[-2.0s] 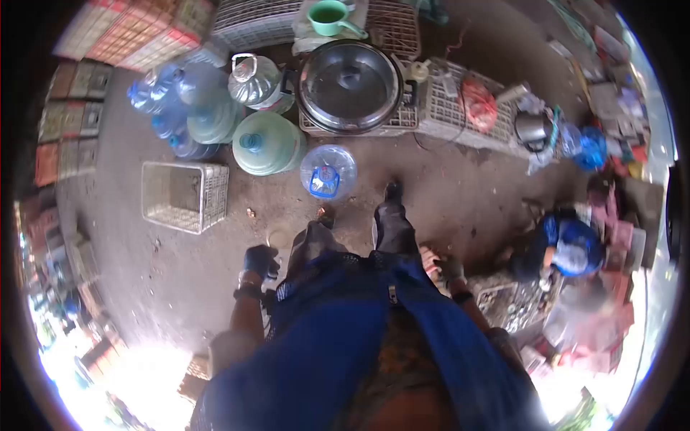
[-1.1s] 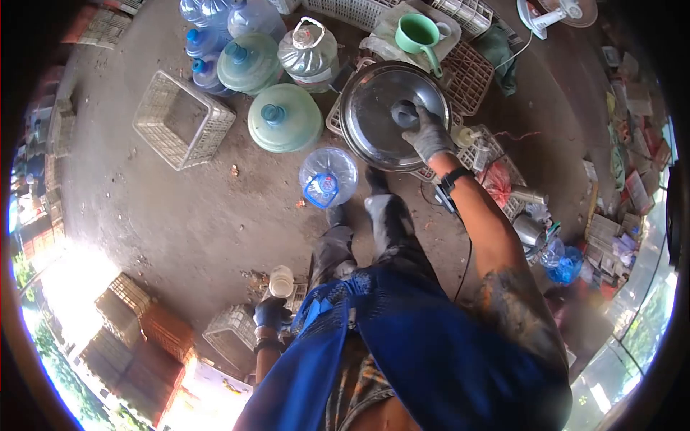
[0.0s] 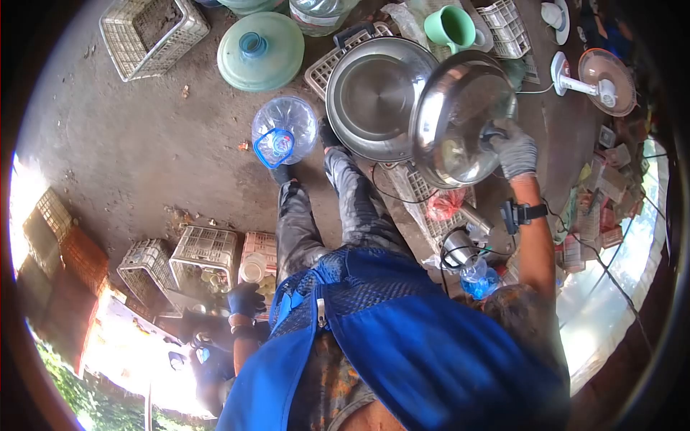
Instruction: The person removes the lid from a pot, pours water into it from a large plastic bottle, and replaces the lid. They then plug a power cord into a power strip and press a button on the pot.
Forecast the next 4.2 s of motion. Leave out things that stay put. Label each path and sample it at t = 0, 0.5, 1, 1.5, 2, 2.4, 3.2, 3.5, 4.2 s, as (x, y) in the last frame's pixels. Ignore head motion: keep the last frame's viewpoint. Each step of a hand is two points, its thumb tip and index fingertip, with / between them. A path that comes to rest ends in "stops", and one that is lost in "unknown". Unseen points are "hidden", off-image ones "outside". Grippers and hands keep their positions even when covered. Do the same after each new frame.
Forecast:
glass pot lid with steel rim: (464, 121) (462, 103) outside outside outside outside (271, 10) stops
small clear plastic drinking bottle: (253, 269) (255, 274) (272, 286) (291, 286) (276, 276) (275, 270) (240, 217) (250, 219) (331, 214)
left hand: (254, 284)/(257, 288) (264, 293)/(263, 290) (287, 306)/(289, 305) (313, 314)/(305, 307) (295, 305)/(290, 298) (292, 296)/(289, 294) (247, 249)/(249, 248) (250, 252)/(254, 245) (323, 238)/(326, 238)
right hand: (494, 136)/(494, 121) (492, 117)/(492, 100) outside outside outside outside (359, 172)/(363, 154) (391, 219)/(393, 211) (434, 180)/(436, 174)

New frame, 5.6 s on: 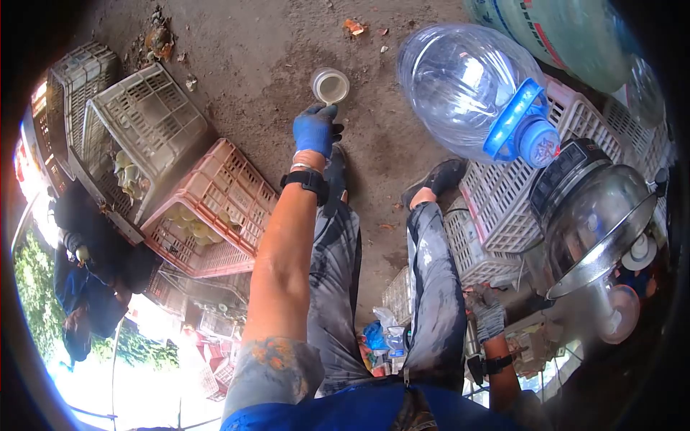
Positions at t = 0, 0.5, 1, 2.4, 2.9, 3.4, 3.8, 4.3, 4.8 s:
steel electric pot: (591, 221) (591, 221) (590, 224) (588, 239) (563, 279) (530, 314) (503, 332) (425, 320) (350, 274)
left hand: (333, 108)/(330, 104) (311, 130)/(314, 125) unknown
right hand: (465, 302)/(471, 290) (478, 301)/(484, 288) (541, 315)/(538, 306) (544, 324)/(543, 309) (522, 344)/(526, 331) (500, 351)/(499, 339) (495, 356)/(498, 342) (475, 337)/(475, 328) (450, 294)/(454, 284)

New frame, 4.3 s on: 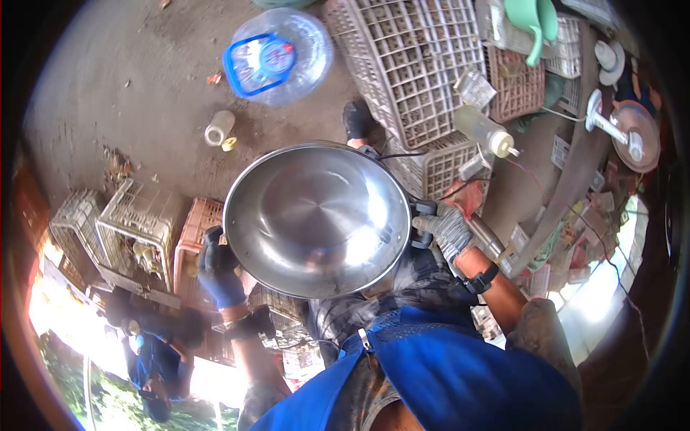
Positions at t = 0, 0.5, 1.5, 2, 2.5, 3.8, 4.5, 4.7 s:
steel electric pot: (317, 220) (275, 220) (264, 203) (258, 199) (251, 197) stops
left hand: (214, 243)/(219, 232) (209, 250)/(204, 241) (210, 233)/(200, 221) (206, 229)/(199, 217) (201, 228)/(193, 214) stops
right hand: (414, 222)/(417, 215) (354, 195)/(360, 187) (317, 168)/(322, 148) (312, 159)/(311, 151) (302, 158)/(306, 151) stops

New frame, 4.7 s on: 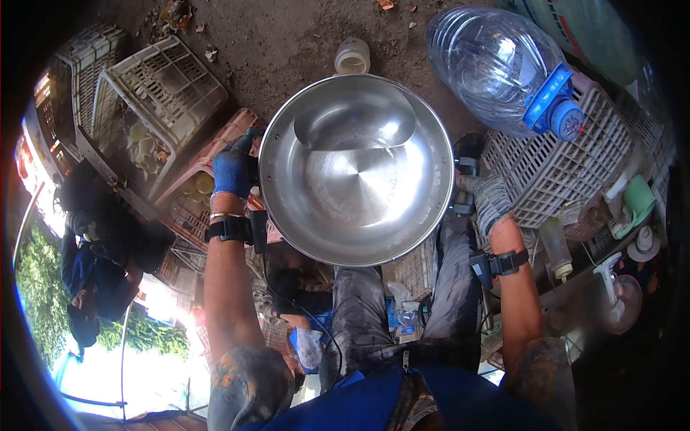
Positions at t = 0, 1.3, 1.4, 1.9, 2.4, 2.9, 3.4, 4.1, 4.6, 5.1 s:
steel electric pot: (356, 170) (349, 168) (348, 168) (346, 169) (344, 170) stops
left hand: (257, 153)/(254, 137) (249, 148)/(248, 130) (251, 147)/(249, 130) (248, 149)/(247, 129) (251, 147)/(242, 130) (246, 142)/(240, 130) (240, 149)/(233, 125) (236, 136)/(232, 126) (239, 143)/(232, 124) (241, 136)/(234, 124)

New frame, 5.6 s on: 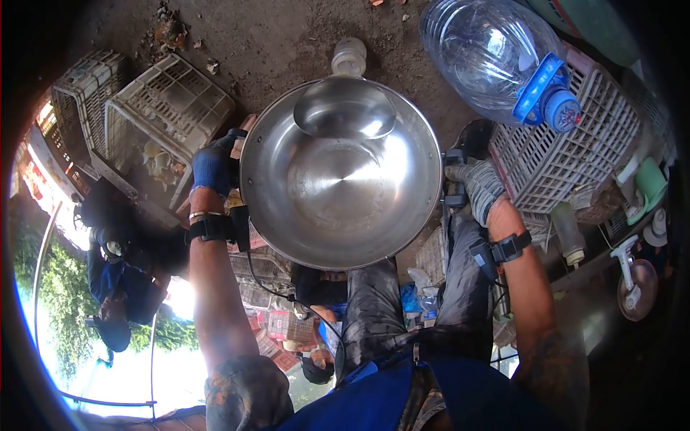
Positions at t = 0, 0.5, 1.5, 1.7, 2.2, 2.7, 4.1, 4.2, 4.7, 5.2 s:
steel electric pot: (341, 172) (341, 173) (409, 210) (447, 247) (542, 325) (596, 261) (611, 197) stops
left hand: (240, 148)/(244, 136) (241, 150)/(241, 135) (259, 209)/(250, 189) (262, 236)/(268, 220) (442, 329)/(439, 300) (664, 230)/(659, 218) unknown
right hand: (446, 167)/(446, 164) (444, 168)/(445, 166) (478, 215)/(485, 197) (500, 244)/(504, 229) (531, 313)/(534, 305) (550, 297)/(551, 285) (568, 262)/(566, 251) (567, 262)/(564, 251) (525, 194)/(559, 163) (507, 120)/(512, 106)

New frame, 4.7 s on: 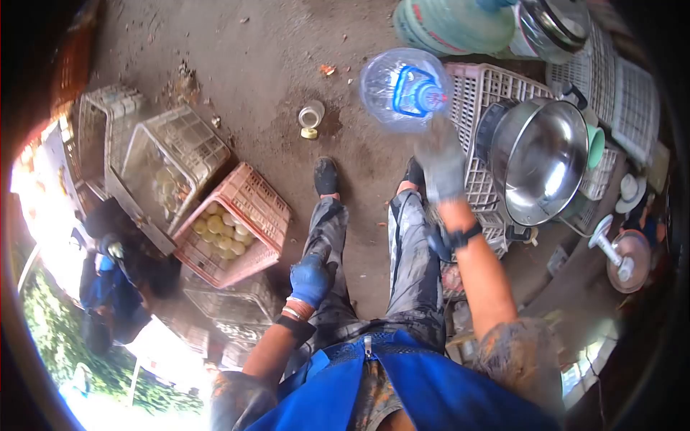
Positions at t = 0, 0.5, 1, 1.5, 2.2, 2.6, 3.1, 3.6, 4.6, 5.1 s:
large clear water bottle with blue handle: (405, 89) (392, 91) (396, 115) (397, 111) (391, 112) (381, 109) (430, 193) (493, 238) (504, 254) (498, 257)
blue bottle cap: (431, 98) (423, 96) (424, 128) (415, 124) (420, 153) (414, 147) (546, 313) (575, 320) (571, 259) (565, 247)
left hand: (334, 264)/(328, 248) (329, 270)/(327, 257) (334, 265)/(332, 253) (357, 234)/(356, 222) (378, 173)/(373, 161) (355, 189)/(352, 179) (352, 154)/(369, 158) (359, 209)/(378, 202) (364, 302)/(364, 269) (357, 335)/(343, 293)
right hand: (412, 145)/(434, 120) (382, 104)/(392, 101) (406, 158)/(409, 150) (410, 137)/(427, 110) (409, 170)/(413, 140) (402, 170)/(402, 142) (518, 335)/(537, 282) (553, 335)/(582, 305) (558, 270)/(570, 242) (552, 257)/(561, 231)

